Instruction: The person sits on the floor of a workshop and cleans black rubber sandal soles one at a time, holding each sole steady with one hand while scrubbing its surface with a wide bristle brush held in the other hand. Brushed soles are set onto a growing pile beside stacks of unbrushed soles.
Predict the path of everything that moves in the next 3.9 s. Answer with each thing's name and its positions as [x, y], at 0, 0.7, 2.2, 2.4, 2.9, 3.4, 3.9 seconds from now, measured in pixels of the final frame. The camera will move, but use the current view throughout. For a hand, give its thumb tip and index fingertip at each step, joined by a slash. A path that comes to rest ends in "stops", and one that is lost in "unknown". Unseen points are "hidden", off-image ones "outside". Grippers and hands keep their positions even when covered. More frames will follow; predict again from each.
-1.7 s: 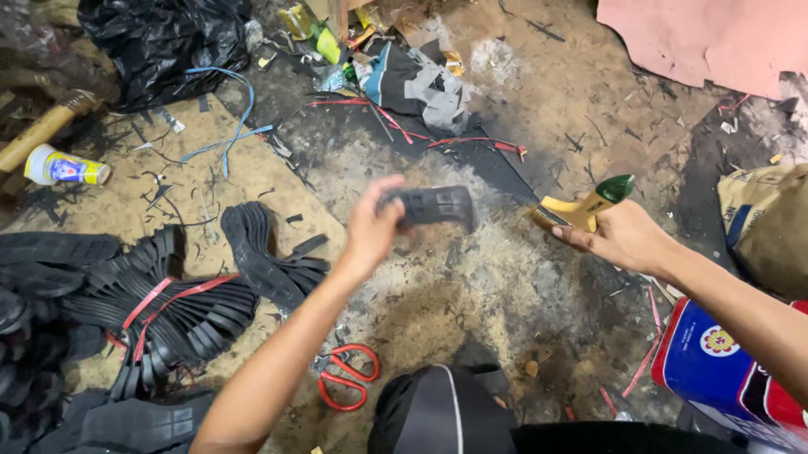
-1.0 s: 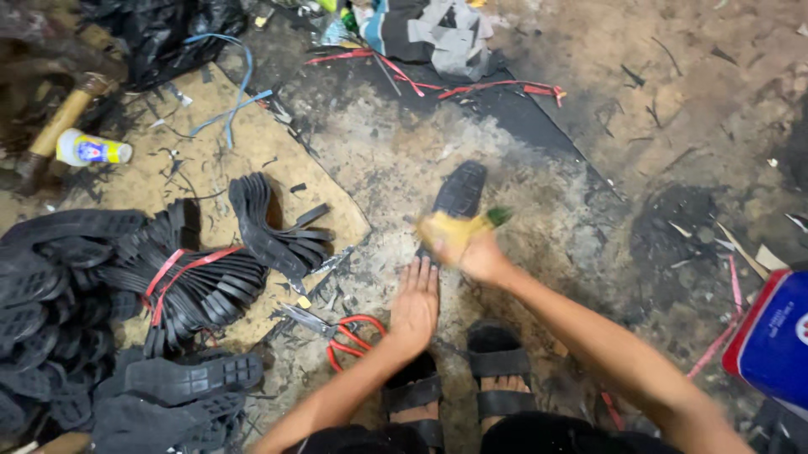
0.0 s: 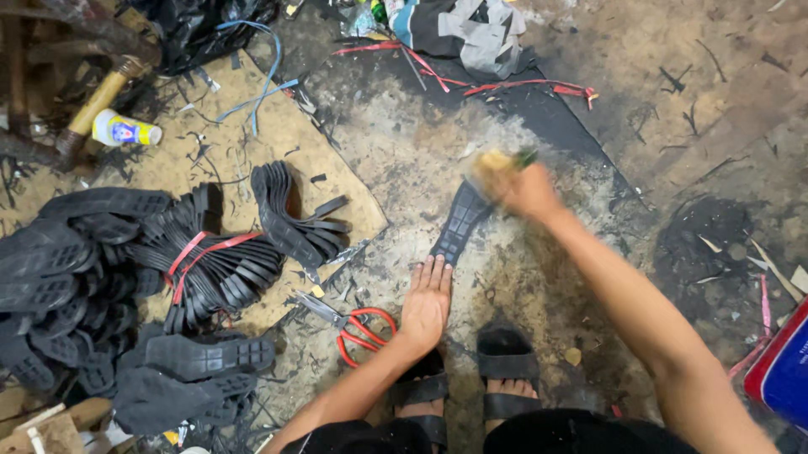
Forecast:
wide yellow brush with green tip: [500, 165] [620, 222] [534, 159] [563, 183] [623, 205] [594, 190] [470, 224]
black rubber sole: [461, 222] [458, 200] [462, 222] [465, 223] [290, 170] [455, 248] [439, 257]
left hand: [443, 291]/[444, 262] [464, 216]/[458, 218] [440, 289]/[438, 263] [447, 279]/[430, 252] [289, 164]/[289, 162] [450, 282]/[464, 262] [422, 282]/[421, 268]
right hand: [485, 181]/[482, 172] [580, 207]/[584, 204] [503, 166]/[501, 154] [529, 172]/[540, 184] [588, 191]/[600, 184] [567, 175]/[583, 170] [475, 230]/[475, 220]

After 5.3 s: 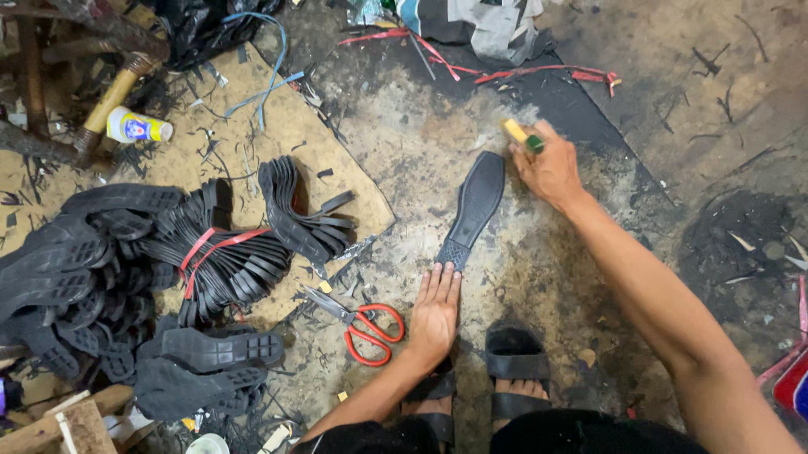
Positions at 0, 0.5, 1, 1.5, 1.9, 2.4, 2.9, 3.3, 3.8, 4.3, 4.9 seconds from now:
wide yellow brush with green tip: [520, 135] [524, 131] [496, 157] [555, 196] [548, 205] [548, 207] [512, 188] [531, 206] [546, 213] [558, 211] [486, 200]
black rubber sole: [473, 212] [473, 212] [470, 224] [472, 220] [453, 235] [453, 218] [180, 342] [188, 354] stops
black rubber sole: hidden hidden hidden hidden hidden hidden hidden hidden [298, 175] [469, 217] [470, 221]
left hand: [453, 302]/[455, 270] [445, 300]/[448, 268] [446, 303]/[444, 273] [464, 288]/[448, 259] [368, 298]/[374, 287] [444, 280]/[430, 255] [246, 372]/[260, 352] [250, 202]/[252, 205] [289, 147]/[275, 135] [443, 269]/[434, 244] [449, 303]/[452, 275]
right hand: [500, 154]/[511, 144] [504, 153]/[512, 150] [490, 167]/[498, 154] [520, 196]/[531, 189] [514, 205]/[523, 196] [515, 207]/[520, 201] [483, 191]/[491, 177] [498, 209]/[505, 199] [520, 220]/[532, 236] [529, 212]/[539, 215] [473, 216]/[472, 209]

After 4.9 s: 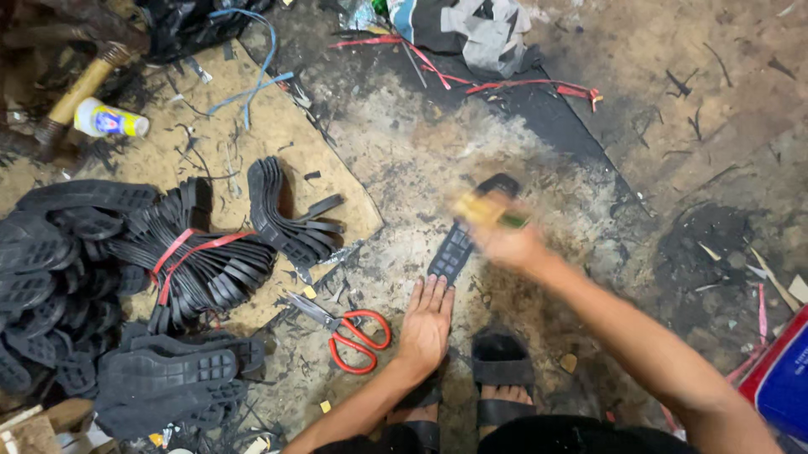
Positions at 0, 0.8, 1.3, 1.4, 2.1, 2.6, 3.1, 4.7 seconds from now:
wide yellow brush with green tip: [485, 211] [495, 194] [568, 183] [572, 207] [487, 221] [416, 246] [439, 198] [611, 205]
black rubber sole: [467, 232] [461, 239] [476, 219] [479, 218] [428, 230] [435, 211] [423, 228] [301, 162]
left hand: [445, 316]/[448, 286] [443, 317]/[445, 292] [472, 244]/[455, 217] [483, 234]/[460, 204] [417, 293]/[416, 268] [407, 291]/[406, 260] [406, 296]/[405, 263] [277, 222]/[265, 206]
right hand: [471, 226]/[470, 220] [484, 204]/[491, 197] [532, 172]/[545, 172] [532, 196]/[547, 199] [462, 229]/[466, 220] [427, 223]/[422, 213] [427, 214]/[432, 204] [578, 195]/[603, 176]

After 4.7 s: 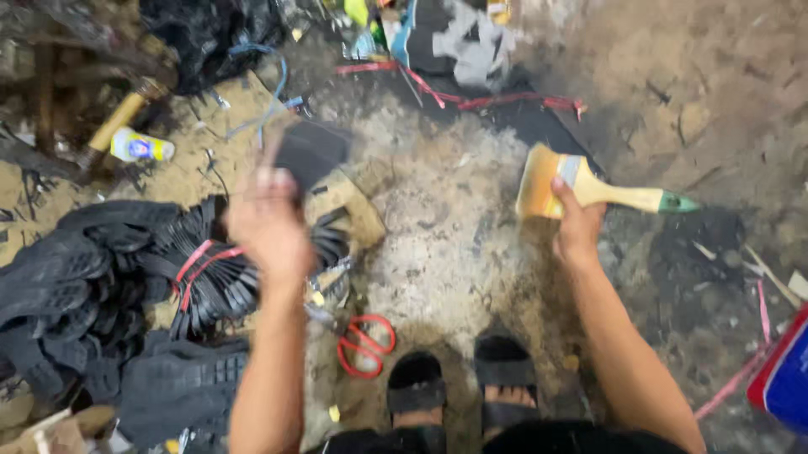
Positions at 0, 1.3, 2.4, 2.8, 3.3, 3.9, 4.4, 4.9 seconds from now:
wide yellow brush with green tip: [590, 189] [458, 175] [433, 266] [490, 167] [531, 194] [505, 211] [506, 232] [526, 224]
black rubber sole: [307, 158] [424, 252] [451, 231] [449, 238] [405, 255] [184, 368] stops
black rubber sole: hidden hidden hidden hidden hidden hidden [266, 203] [420, 226]
left hand: [285, 205]/[275, 192] [401, 284]/[408, 271] [426, 317]/[425, 284] [437, 306]/[428, 283] [370, 282]/[372, 268] [283, 322]/[285, 306] [285, 220]/[255, 215] [410, 235]/[402, 218]
right hand: [559, 181]/[581, 164] [449, 192]/[453, 181] [441, 246]/[429, 233] [474, 176]/[481, 164] [499, 196]/[516, 185] [472, 218]/[479, 206] [472, 237]/[479, 231] [492, 225]/[502, 228]

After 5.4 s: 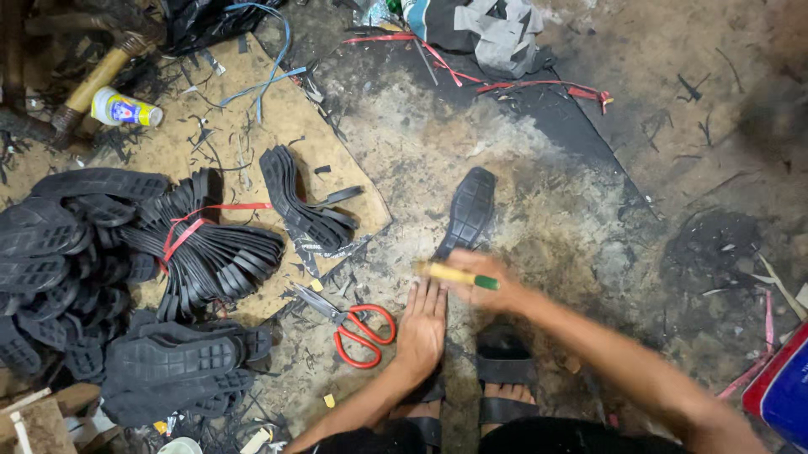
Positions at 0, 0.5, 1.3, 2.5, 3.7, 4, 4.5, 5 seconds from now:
wide yellow brush with green tip: [454, 275] [480, 181] [514, 166] [574, 229] [487, 235] [550, 152] [487, 190] [572, 207]
black rubber sole: [466, 221] [461, 237] [467, 228] [467, 231] [485, 211] [482, 218] [476, 228] [483, 222]
left hand: [442, 316]/[441, 284] [443, 314]/[443, 282] [446, 315]/[446, 284] [486, 216]/[465, 187] [462, 309]/[464, 278] [460, 308]/[464, 277] [459, 309]/[462, 279] [468, 277]/[450, 240]
right hand: [462, 252]/[459, 235] [468, 201]/[477, 195] [486, 195]/[485, 179] [537, 218]/[548, 212] [489, 212]/[487, 190] [507, 176]/[503, 161] [471, 211]/[466, 196] [538, 189]/[548, 189]

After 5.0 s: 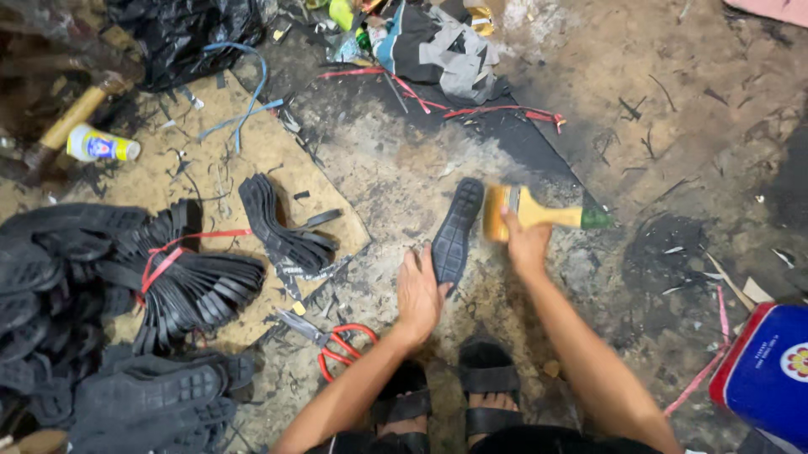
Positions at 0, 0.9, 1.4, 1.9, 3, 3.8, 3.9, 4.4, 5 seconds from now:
wide yellow brush with green tip: [535, 214] [578, 231] [578, 228] [594, 229] [551, 218] [475, 201] [488, 194] [470, 217] [522, 211]
black rubber sole: [457, 233] [451, 243] [268, 204] [439, 236] [444, 254] [431, 261] [434, 257] [421, 268] [429, 258]
left hand: [446, 286]/[427, 252] [429, 289]/[450, 259] [263, 253]/[250, 234] [418, 289]/[435, 257] [430, 304]/[425, 288] [411, 340]/[412, 308] [411, 338]/[412, 307] [393, 342]/[397, 310] [408, 323]/[398, 295]
right hand: [504, 200]/[514, 200] [548, 219]/[566, 205] [548, 218]/[566, 205] [565, 218]/[578, 204] [507, 216]/[514, 209] [457, 219]/[464, 220] [468, 204]/[473, 194] [441, 235]/[443, 226] [487, 209]/[497, 206]

